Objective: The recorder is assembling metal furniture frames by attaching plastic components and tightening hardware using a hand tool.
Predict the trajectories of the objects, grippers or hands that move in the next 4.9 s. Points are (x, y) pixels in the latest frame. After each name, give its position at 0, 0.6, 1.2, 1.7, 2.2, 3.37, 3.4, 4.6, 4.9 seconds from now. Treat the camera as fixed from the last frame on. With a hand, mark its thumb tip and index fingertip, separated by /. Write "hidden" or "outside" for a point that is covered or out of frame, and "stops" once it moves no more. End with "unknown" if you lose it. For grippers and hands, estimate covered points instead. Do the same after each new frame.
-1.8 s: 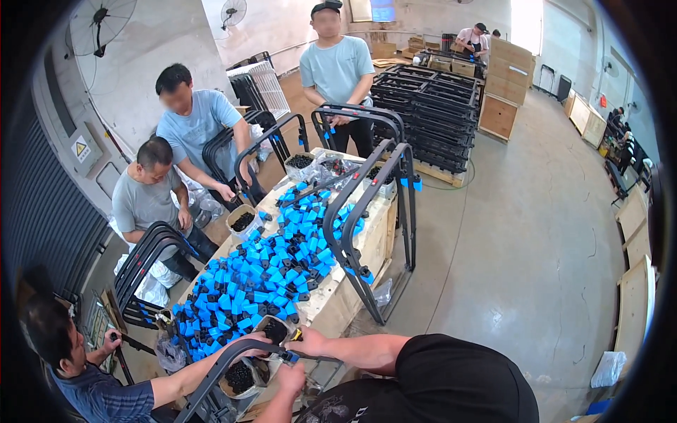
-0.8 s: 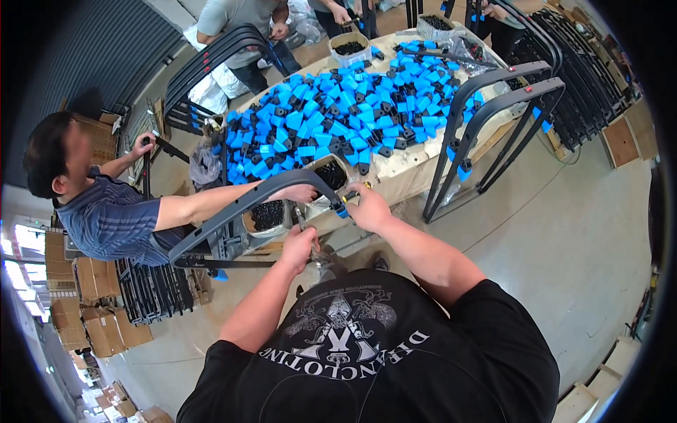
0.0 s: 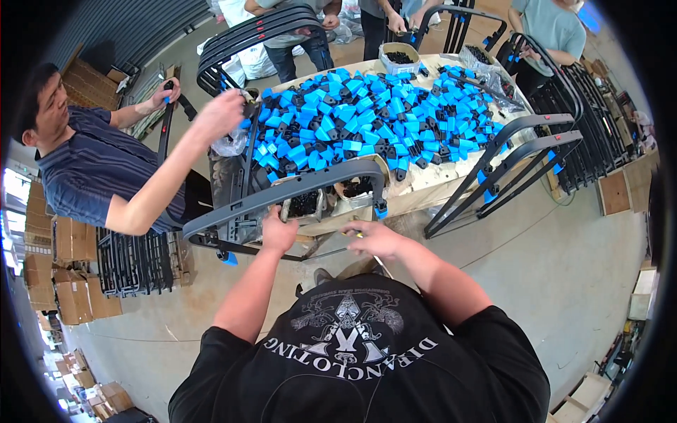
black U-shaped metal frame with blue clips: (279, 194) (279, 194) (281, 201) (280, 204) (281, 213) (291, 205) (293, 205) (250, 210) (250, 210)
yellow and black screwdriver: (358, 234) (307, 217) stops
left hand: (291, 223)/(277, 209) (241, 269)/(233, 264) (237, 249)/(227, 245) (238, 258)/(234, 263) (237, 262)/(228, 259) (246, 254)/(239, 246) (246, 254)/(239, 246) (234, 143)/(234, 137) (240, 140)/(229, 121)
right hand: (347, 247)/(341, 232) (364, 235)/(377, 226) (377, 205)/(391, 201) (380, 213)/(382, 214) (377, 215)/(386, 215) (376, 215)/(392, 198) (377, 217)/(394, 199) (273, 153)/(277, 147) (266, 155)/(270, 147)

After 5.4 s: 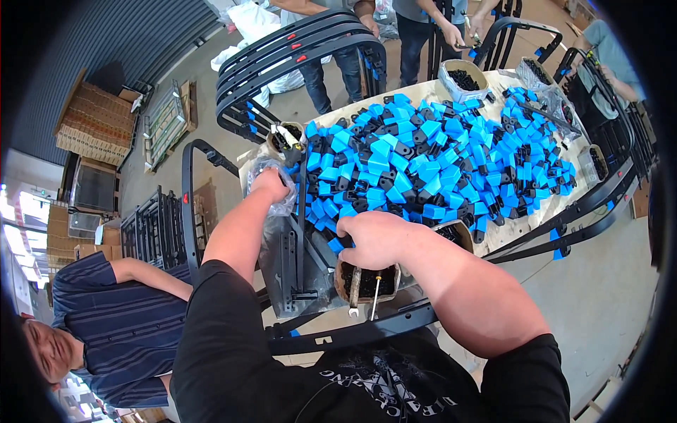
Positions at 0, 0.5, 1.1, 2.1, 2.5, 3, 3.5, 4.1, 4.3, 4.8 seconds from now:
red and black plastic insert: hidden hidden (287, 262) (288, 360) (301, 350) (306, 338) (317, 338) (319, 331) (321, 333) (326, 329)
left hand: (287, 191)/(273, 174) (286, 194)/(279, 193) (308, 272)/(283, 247) (295, 364)/(304, 351) (312, 352)/(306, 335) (304, 345)/(301, 334) (320, 344)/(316, 337) (326, 340)/(319, 330) (323, 341)/(318, 330) (326, 341)/(318, 318)
right hand: (350, 256)/(349, 237) (351, 253)/(350, 237) (352, 241)/(356, 220) (362, 227)/(370, 212) (360, 229)/(370, 216) (360, 227)/(368, 214) (358, 224)/(373, 218) (359, 227)/(366, 214) (357, 228)/(364, 214) (354, 229)/(361, 212)

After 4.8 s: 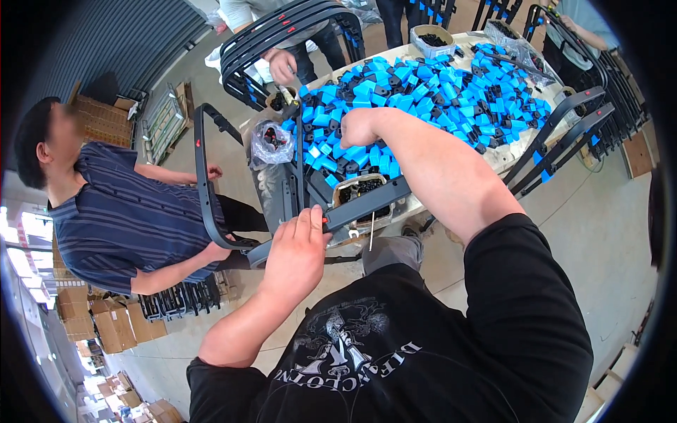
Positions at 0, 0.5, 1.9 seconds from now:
black U-shaped metal frame with blue clips: (332, 220) (324, 218) (578, 236)
red and black plastic insert: (324, 221) (319, 219) (585, 238)
left hand: (325, 238)/(316, 206) (286, 252)/(268, 233) (551, 256)/(544, 251)
right hand: (345, 150)/(350, 140) (350, 145)/(360, 140) (616, 220)/(610, 225)

